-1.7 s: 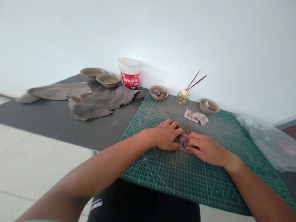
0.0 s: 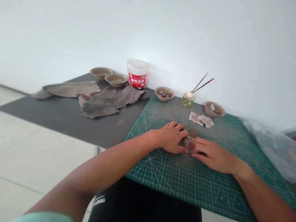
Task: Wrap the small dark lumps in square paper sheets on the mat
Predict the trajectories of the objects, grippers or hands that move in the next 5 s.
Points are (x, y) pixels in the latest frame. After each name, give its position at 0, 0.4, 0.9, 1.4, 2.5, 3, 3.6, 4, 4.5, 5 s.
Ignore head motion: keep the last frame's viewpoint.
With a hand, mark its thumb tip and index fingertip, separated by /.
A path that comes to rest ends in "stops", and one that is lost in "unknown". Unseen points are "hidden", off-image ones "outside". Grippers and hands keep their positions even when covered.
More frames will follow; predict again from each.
left hand: (186, 151)/(184, 138) (185, 151)/(184, 138) (185, 150)/(184, 138) (185, 151)/(184, 138) (185, 150)/(184, 138) (186, 151)/(184, 138) (185, 151)/(184, 139) (185, 151)/(184, 137) (185, 149)/(186, 138) (184, 143)/(185, 139)
right hand: (192, 149)/(193, 153) (193, 144)/(192, 146) (192, 145)/(195, 148) (191, 149)/(192, 152) (194, 142)/(196, 144) (192, 148)/(192, 152) (193, 149)/(195, 153) (195, 150)/(196, 153) (200, 133)/(200, 132) (201, 156)/(191, 144)

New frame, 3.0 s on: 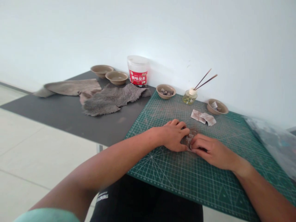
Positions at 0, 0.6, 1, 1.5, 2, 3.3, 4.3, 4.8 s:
heavily stained square paper sheet: (190, 142) (192, 143) (192, 143) (194, 143) (195, 143) (198, 139) (200, 142) (206, 127)
left hand: (188, 150)/(186, 136) (188, 149)/(186, 137) (188, 149)/(187, 135) (188, 147)/(188, 136) (186, 141)/(187, 137) (192, 137)/(195, 127) (197, 134)/(193, 139) (198, 127)/(196, 129)
right hand: (194, 146)/(194, 150) (196, 147)/(197, 151) (197, 149)/(199, 152) (203, 131)/(202, 130) (203, 154)/(193, 142) (207, 152)/(195, 136) (206, 154)/(194, 138) (228, 132)/(219, 121)

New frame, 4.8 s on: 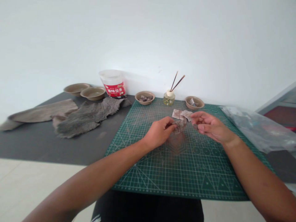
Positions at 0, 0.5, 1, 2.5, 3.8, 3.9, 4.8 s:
heavily stained square paper sheet: (179, 125) (177, 125) (168, 121) hidden (159, 119) stops
larger stained paper sheet: (178, 114) (178, 114) (178, 114) (177, 122) (178, 140) (178, 141) (175, 143)
left hand: (175, 127)/(174, 129) (173, 128)/(172, 127) (164, 120)/(164, 114) (175, 127)/(176, 117) (176, 140)/(179, 130) (175, 141)/(179, 131) (168, 147)/(171, 139)
right hand: (197, 126)/(191, 117) (194, 122)/(189, 114) (193, 122)/(190, 116) (193, 118)/(191, 114) (199, 116)/(196, 111) (196, 120)/(193, 114) (175, 144)/(176, 144)

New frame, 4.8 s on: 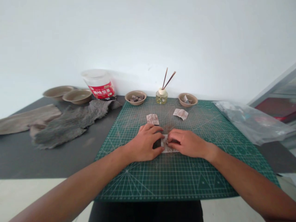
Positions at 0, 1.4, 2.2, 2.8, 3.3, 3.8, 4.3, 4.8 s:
larger stained paper sheet: (169, 144) (166, 146) (164, 146) (166, 146) (165, 146) (163, 146) (166, 146) (162, 147)
small dark lump: (167, 142) (172, 139) (168, 149) (169, 137) (171, 143) (166, 147) (170, 138) (166, 146)

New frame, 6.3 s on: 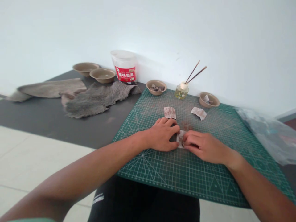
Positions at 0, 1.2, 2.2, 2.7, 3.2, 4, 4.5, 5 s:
small dark lump: (183, 143) (185, 139) (188, 139) (180, 142) (185, 133) hidden hidden hidden
right hand: (186, 144)/(186, 146) (185, 142)/(186, 144) (188, 141)/(190, 144) (185, 143)/(187, 145) (188, 137)/(188, 138) (182, 146)/(181, 149) unknown

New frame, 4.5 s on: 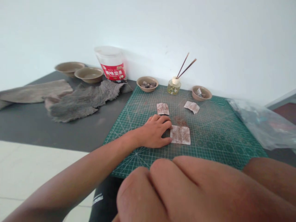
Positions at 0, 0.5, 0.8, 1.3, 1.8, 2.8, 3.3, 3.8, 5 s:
small dark lump: hidden hidden (173, 135) (175, 130) (177, 138) (181, 137) (174, 129) (181, 134) (175, 140)

